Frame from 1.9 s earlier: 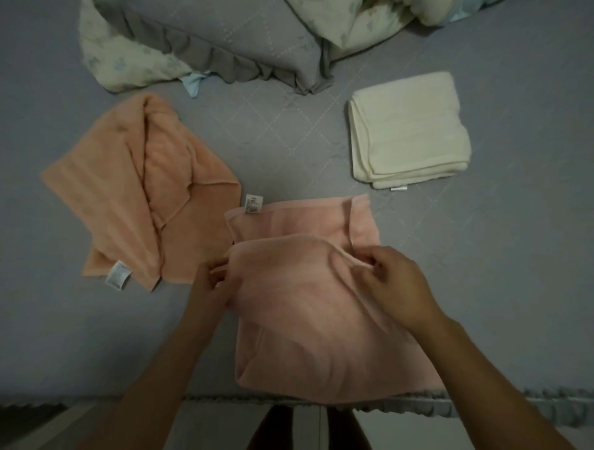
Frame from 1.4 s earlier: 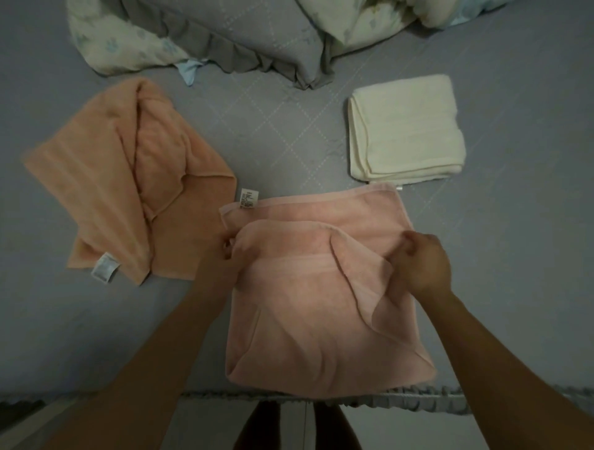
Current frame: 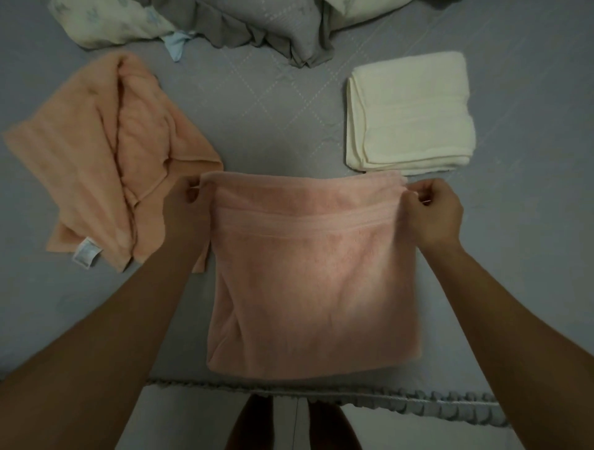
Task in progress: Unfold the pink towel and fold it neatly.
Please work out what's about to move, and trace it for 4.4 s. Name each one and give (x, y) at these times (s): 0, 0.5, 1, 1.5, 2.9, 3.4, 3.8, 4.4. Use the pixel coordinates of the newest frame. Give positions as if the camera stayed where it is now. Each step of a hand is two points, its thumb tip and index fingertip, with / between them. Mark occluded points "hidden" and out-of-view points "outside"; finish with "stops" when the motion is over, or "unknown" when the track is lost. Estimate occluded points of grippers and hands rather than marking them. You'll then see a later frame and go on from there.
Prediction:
pink towel: (314, 274) (315, 277) (315, 280) (315, 290) (309, 299) (306, 290) (310, 292) (313, 338)
left hand: (208, 179)/(207, 179) (228, 263)/(225, 278) (234, 346)/(234, 344) (210, 375)/(202, 387) (212, 210)/(211, 213) (213, 198)/(215, 197) (229, 204)/(222, 201) (206, 300)/(217, 271)
right hand: (411, 195)/(409, 192) (404, 252)/(408, 252) (409, 351)/(410, 367) (431, 365)/(435, 385) (402, 268)/(406, 266) (416, 202)/(413, 200) (390, 210)/(398, 207) (424, 303)/(421, 295)

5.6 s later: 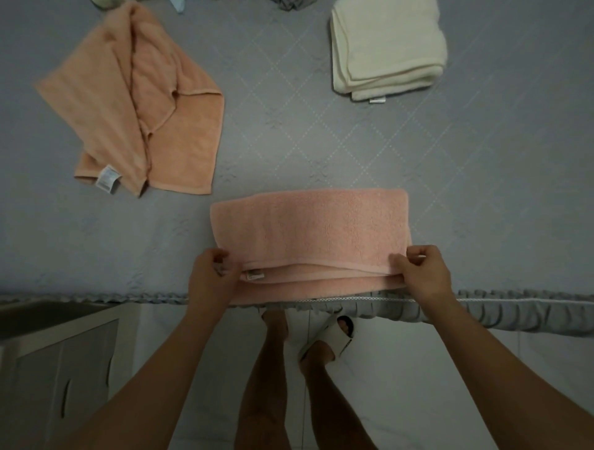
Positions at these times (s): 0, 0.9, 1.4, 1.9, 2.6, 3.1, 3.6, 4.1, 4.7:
pink towel: (313, 243) (313, 246) (314, 251) (315, 251) (311, 242) (310, 184) (310, 183) (310, 183) (327, 185)
left hand: (238, 263)/(227, 255) (230, 268)/(229, 283) (225, 291)/(222, 291) (228, 274)/(229, 280) (220, 199)/(219, 206) (227, 149)/(217, 145) (263, 155)/(266, 127) (251, 176)/(247, 148) (255, 199)/(242, 195)
right hand: (395, 254)/(407, 253) (401, 262)/(402, 266) (406, 285)/(409, 284) (407, 275)/(408, 272) (393, 197)/(397, 201) (384, 158)/(406, 158) (267, 159)/(279, 128) (358, 185)/(385, 157) (396, 164)/(410, 166)

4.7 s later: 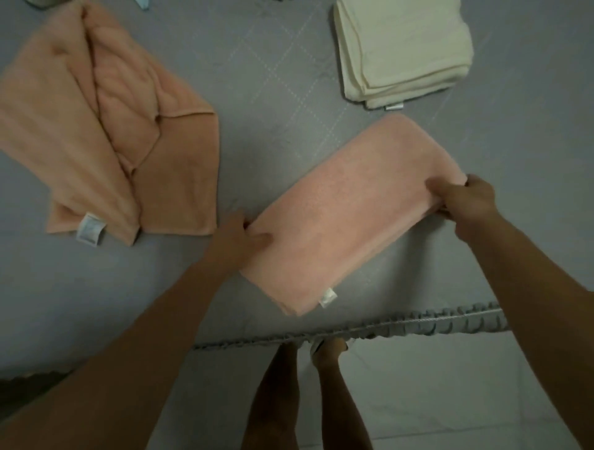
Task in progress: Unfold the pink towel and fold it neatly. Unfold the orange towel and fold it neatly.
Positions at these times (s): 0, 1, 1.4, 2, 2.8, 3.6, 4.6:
pink towel: (351, 212) (370, 261) (364, 210) (356, 191) (354, 200) outside (415, 15)
orange towel: (107, 130) (107, 130) (107, 130) (107, 130) (107, 130) (107, 130) (122, 135)
left hand: (271, 234)/(254, 228) (313, 369)/(328, 325) (327, 196)/(307, 207) (315, 137)/(308, 142) (314, 201)/(289, 180) (374, 10)/outside (123, 154)/(101, 145)
right hand: (425, 182)/(439, 183) (426, 324)/(427, 306) (416, 223)/(417, 200) (402, 149)/(403, 161) (395, 194)/(400, 196) outside (229, 154)/(238, 154)

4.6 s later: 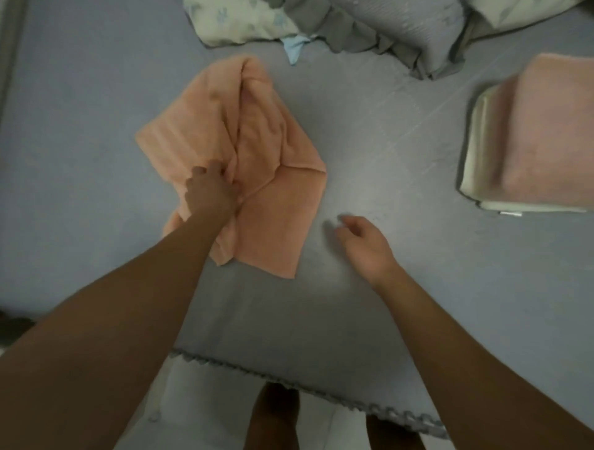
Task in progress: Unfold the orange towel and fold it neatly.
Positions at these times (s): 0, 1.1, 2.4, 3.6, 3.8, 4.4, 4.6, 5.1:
orange towel: (239, 167) (310, 245) (360, 255) (340, 266) (330, 262) (320, 253) (319, 260) (293, 309)
left hand: (237, 187)/(221, 173) (262, 246)/(274, 246) (178, 304)/(188, 288) (264, 253)/(256, 253) (248, 240)/(231, 243) (232, 238)/(230, 228) (233, 247)/(228, 241) (274, 297)/(280, 271)
right hand: (333, 224)/(337, 218) (382, 197)/(384, 180) (523, 368)/(506, 386) (323, 240)/(331, 233) (259, 200)/(287, 189) (278, 160)/(284, 149) (289, 140)/(298, 135) (257, 281)/(261, 275)

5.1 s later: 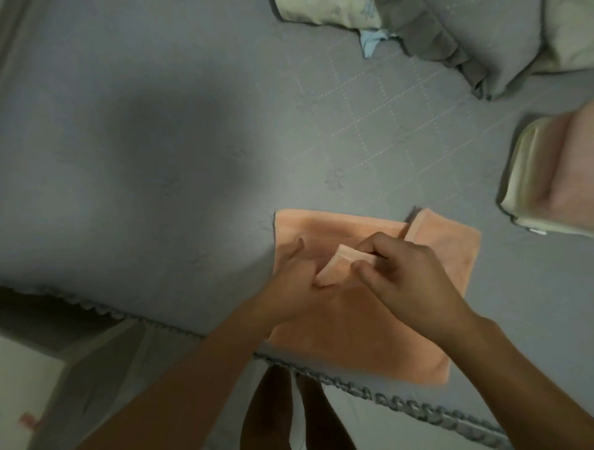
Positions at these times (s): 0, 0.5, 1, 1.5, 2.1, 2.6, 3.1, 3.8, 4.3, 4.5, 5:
orange towel: (371, 297) (368, 304) (368, 303) (379, 340) (367, 300) (366, 296) (375, 302) hidden outside outside (367, 242)
left hand: (341, 284)/(339, 259) (326, 286)/(312, 275) (321, 315)/(312, 290) (275, 326)/(279, 334) (282, 211)/(283, 212) (292, 213)/(289, 213) (290, 219)/(286, 220) (430, 415)/(386, 365) unknown
right hand: (356, 265)/(356, 259) (428, 273)/(440, 277) (419, 353)/(416, 317) (476, 307)/(479, 329) (456, 257)/(452, 262) (448, 242)/(454, 232) (469, 255)/(469, 251) unknown

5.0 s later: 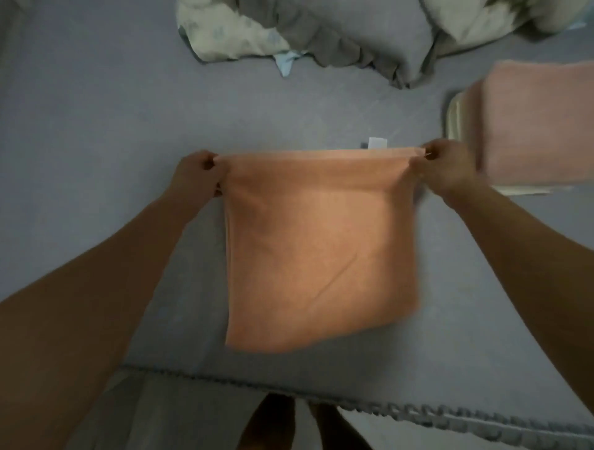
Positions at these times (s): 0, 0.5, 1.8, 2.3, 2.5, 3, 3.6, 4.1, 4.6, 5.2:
orange towel: (320, 243) (319, 243) (322, 265) (321, 266) (320, 262) (318, 256) (320, 254) (320, 251) (318, 252) (324, 267)
left hand: (228, 166)/(227, 169) (240, 293)/(229, 304) (244, 347)/(238, 360) (239, 204)/(235, 206) (228, 193)/(224, 195) (227, 190)/(224, 187) (221, 191)/(222, 193) (220, 184)/(217, 189) (243, 321)/(243, 337) (251, 368)/(251, 374)
right hand: (416, 164)/(415, 159) (406, 305)/(414, 301) (426, 344)/(428, 353) (401, 201)/(401, 197) (398, 180)/(398, 184) (391, 170)/(393, 163) (395, 143)/(391, 138) (389, 154)/(392, 151) (407, 302)/(410, 309) (433, 333)/(432, 351)

